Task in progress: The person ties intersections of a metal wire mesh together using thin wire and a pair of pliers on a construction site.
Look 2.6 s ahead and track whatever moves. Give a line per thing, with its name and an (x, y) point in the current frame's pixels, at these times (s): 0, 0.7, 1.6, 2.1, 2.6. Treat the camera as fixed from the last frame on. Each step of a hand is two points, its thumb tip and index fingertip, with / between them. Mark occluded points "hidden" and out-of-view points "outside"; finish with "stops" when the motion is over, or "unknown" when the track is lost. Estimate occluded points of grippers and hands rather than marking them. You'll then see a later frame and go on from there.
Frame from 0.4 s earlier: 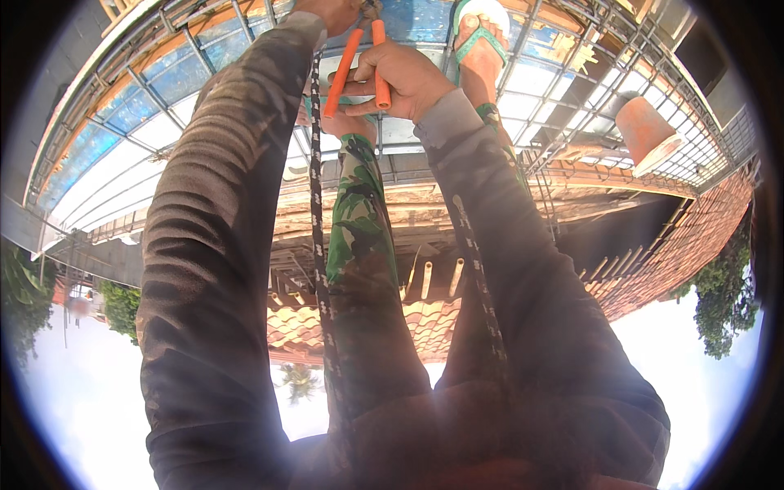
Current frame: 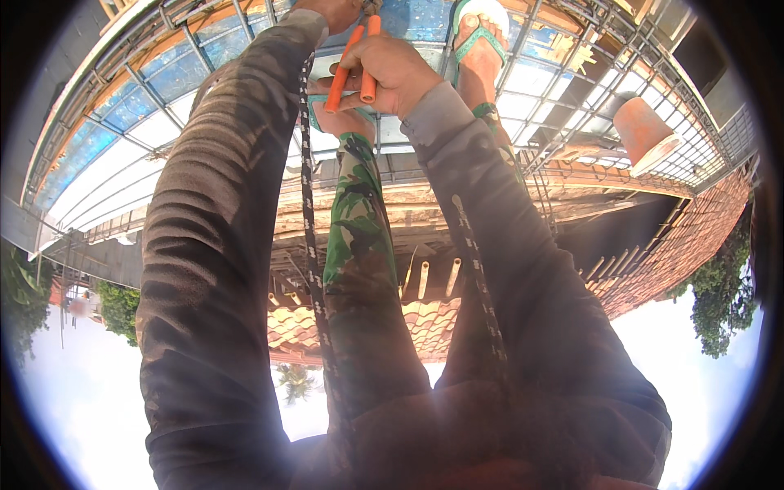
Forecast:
right hand: (343, 57)/(345, 53) (349, 41)/(332, 59) (337, 66)/(331, 69) (345, 55)/(343, 60) (337, 44)/(326, 51)

